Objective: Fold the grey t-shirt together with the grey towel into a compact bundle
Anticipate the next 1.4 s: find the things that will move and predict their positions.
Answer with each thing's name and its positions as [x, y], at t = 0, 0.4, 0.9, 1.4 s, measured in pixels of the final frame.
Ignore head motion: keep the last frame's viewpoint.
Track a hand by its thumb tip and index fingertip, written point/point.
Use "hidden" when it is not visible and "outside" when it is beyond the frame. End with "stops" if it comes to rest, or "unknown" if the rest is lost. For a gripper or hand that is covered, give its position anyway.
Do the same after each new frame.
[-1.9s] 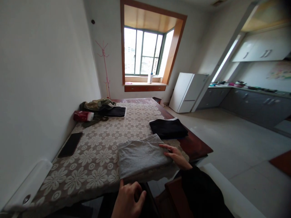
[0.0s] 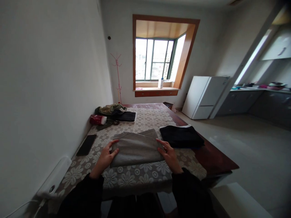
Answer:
folded grey t-shirt bundle: [136, 148] [132, 154] stops
left hand: [119, 150]/[119, 143] [121, 149]/[121, 142] [130, 151]/[129, 142] [129, 151]/[129, 142]
right hand: [159, 149]/[156, 142] [144, 147]/[140, 141] unknown

